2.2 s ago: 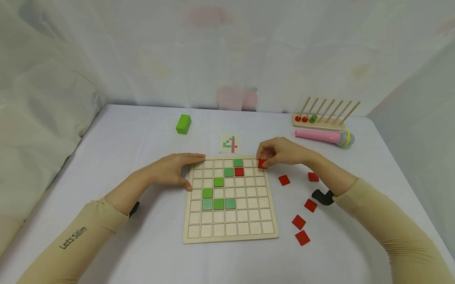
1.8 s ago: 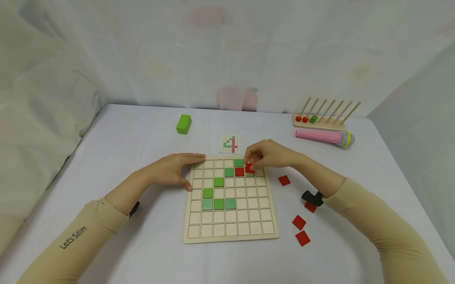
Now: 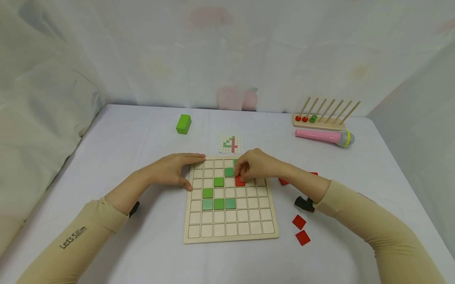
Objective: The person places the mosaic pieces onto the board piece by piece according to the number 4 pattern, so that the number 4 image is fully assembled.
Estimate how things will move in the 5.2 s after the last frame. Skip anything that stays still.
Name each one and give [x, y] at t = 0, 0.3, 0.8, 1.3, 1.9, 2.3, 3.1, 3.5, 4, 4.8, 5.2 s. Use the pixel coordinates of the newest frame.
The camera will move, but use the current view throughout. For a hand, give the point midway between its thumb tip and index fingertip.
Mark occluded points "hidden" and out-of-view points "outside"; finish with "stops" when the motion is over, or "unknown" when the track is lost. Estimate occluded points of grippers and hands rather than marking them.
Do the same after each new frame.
red square mosaic tile: [284, 182] [284, 182] [284, 182] [284, 182] [284, 182] [284, 182] [286, 180] [286, 175] [276, 174] [249, 181] [242, 185]
right hand: [234, 179] [235, 177] [251, 169] [272, 170] [282, 177] [281, 181] [282, 180] [283, 176] [271, 174] [243, 179] [236, 182]

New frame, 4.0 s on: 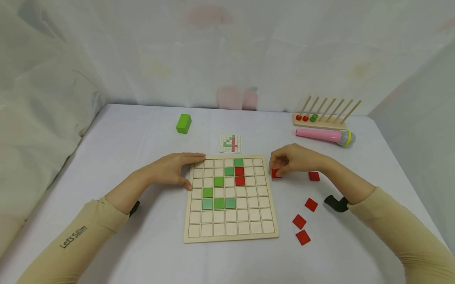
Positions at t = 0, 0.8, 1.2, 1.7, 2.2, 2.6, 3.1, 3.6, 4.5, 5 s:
red square mosaic tile: [276, 174] [249, 180] [242, 185] [240, 190] stops
right hand: [271, 174] [242, 179] [236, 182] [235, 187] [235, 190] [234, 191] [245, 181] [270, 178] [304, 202] [306, 206]

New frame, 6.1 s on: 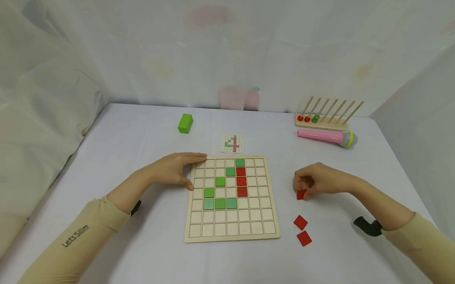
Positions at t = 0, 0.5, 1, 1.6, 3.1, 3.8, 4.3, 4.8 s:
red square mosaic tile: [301, 194] [273, 191] [253, 193] [242, 197] [242, 203] stops
right hand: [297, 196] [269, 190] [248, 192] [238, 196] [253, 187] [286, 197] [296, 224] [294, 227]

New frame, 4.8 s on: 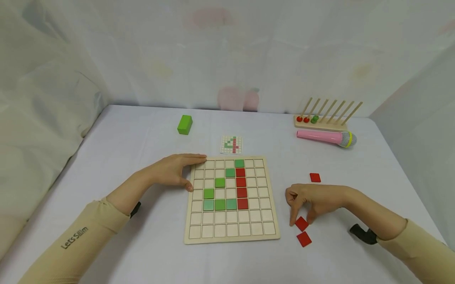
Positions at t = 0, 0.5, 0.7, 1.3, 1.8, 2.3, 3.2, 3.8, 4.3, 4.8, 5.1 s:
red square mosaic tile: [301, 224] [302, 224] [299, 218] [281, 195] [258, 198] [244, 210] [243, 217] stops
right hand: [294, 228] [296, 229] [294, 222] [274, 196] [251, 199] [239, 207] [238, 215] [239, 214] [260, 219] [293, 229] [297, 236]

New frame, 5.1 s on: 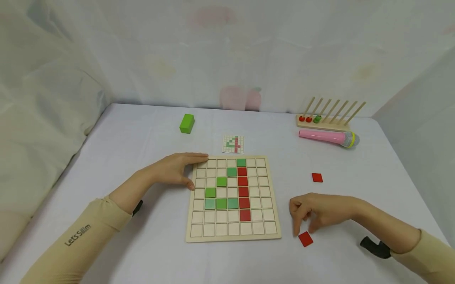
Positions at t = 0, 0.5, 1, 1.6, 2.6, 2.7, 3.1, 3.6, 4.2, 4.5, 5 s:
red square mosaic tile: [306, 239] [306, 239] [299, 230] [283, 199] [249, 210] [246, 214] [246, 223] [246, 229] stops
right hand: [298, 236] [299, 240] [295, 229] [280, 201] [243, 210] [241, 214] [240, 222] [240, 229] [239, 229] [240, 220] [257, 189]

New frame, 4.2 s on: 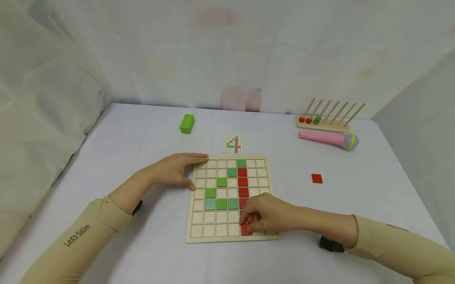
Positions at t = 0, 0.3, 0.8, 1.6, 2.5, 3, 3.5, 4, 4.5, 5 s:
red square mosaic tile: [317, 178] [317, 178] [317, 178] [317, 178] [317, 178] [319, 179] [318, 174] [296, 175] [273, 182] [259, 187]
right hand: [239, 230] [240, 221] [257, 190] [296, 162] [314, 179] [313, 179] [314, 176] [291, 178] [266, 184] [252, 189]

